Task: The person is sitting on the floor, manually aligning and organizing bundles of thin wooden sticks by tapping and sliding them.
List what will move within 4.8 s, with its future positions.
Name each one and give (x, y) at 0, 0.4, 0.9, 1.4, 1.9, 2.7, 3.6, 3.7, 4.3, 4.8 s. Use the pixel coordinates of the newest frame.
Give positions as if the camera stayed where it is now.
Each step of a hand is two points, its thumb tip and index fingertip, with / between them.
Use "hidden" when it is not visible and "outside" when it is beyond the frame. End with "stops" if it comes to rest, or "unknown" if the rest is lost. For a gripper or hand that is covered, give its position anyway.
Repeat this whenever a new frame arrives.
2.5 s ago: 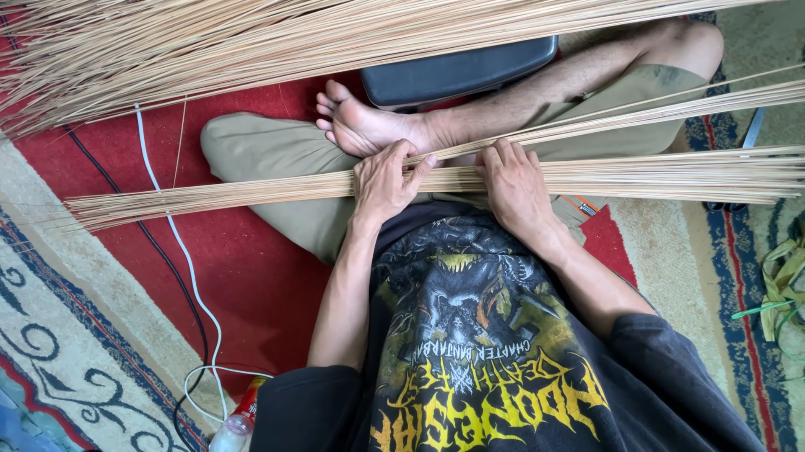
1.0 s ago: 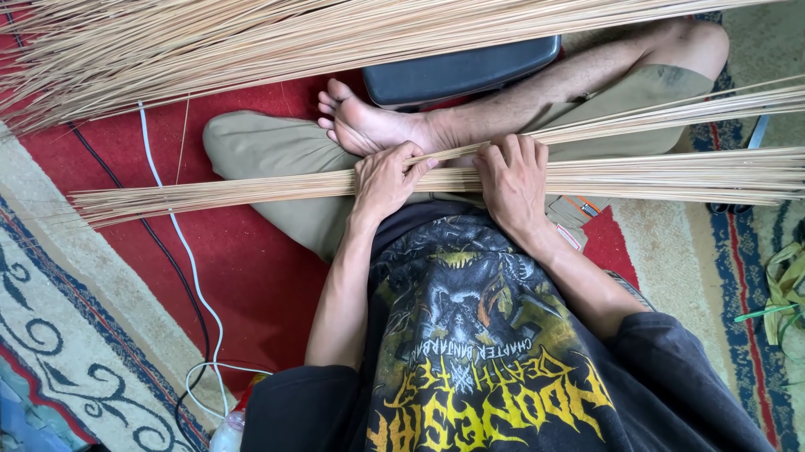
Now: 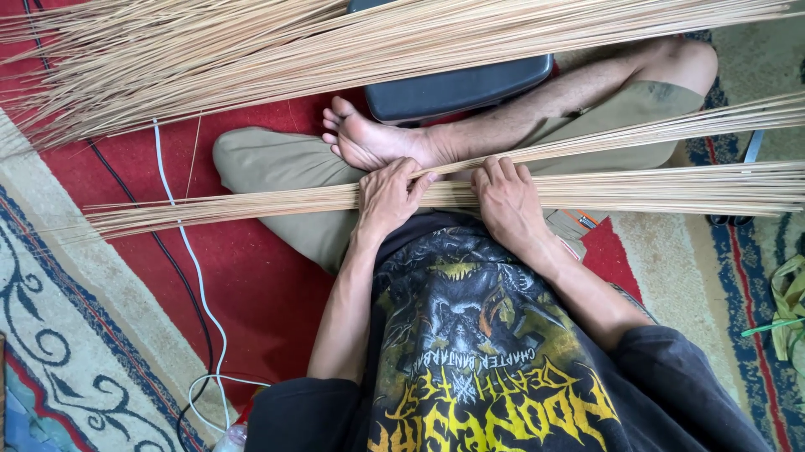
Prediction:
right hand: (474, 189)/(480, 184) (472, 186)/(482, 183) (471, 180)/(479, 179) (469, 175)/(478, 172) (468, 171)/(477, 167) (475, 178)/(481, 176) (476, 185)/(481, 183) (478, 183)/(484, 183) (475, 179)/(488, 176) (473, 173)/(486, 171)

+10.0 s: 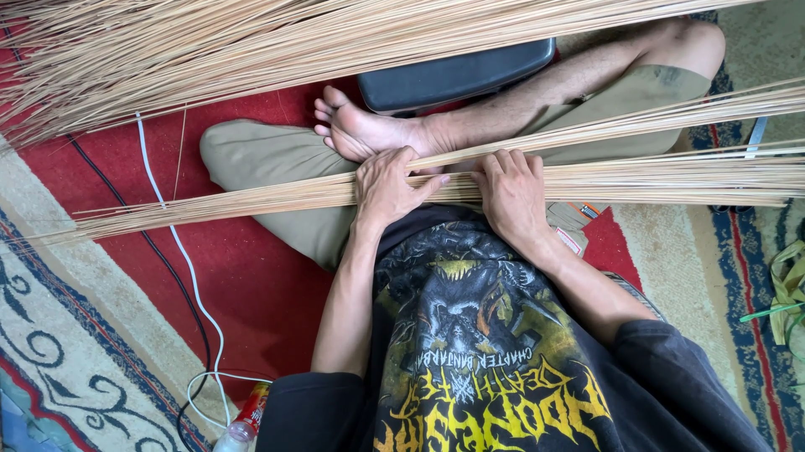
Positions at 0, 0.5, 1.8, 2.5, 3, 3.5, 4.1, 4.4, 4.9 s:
right hand: (470, 175)/(480, 173) (472, 169)/(482, 166) (470, 165)/(482, 162) (465, 177)/(474, 174) (465, 175)/(474, 173) (469, 169)/(478, 168) (473, 167)/(477, 163) (477, 163)/(481, 159) (476, 159)/(483, 157)

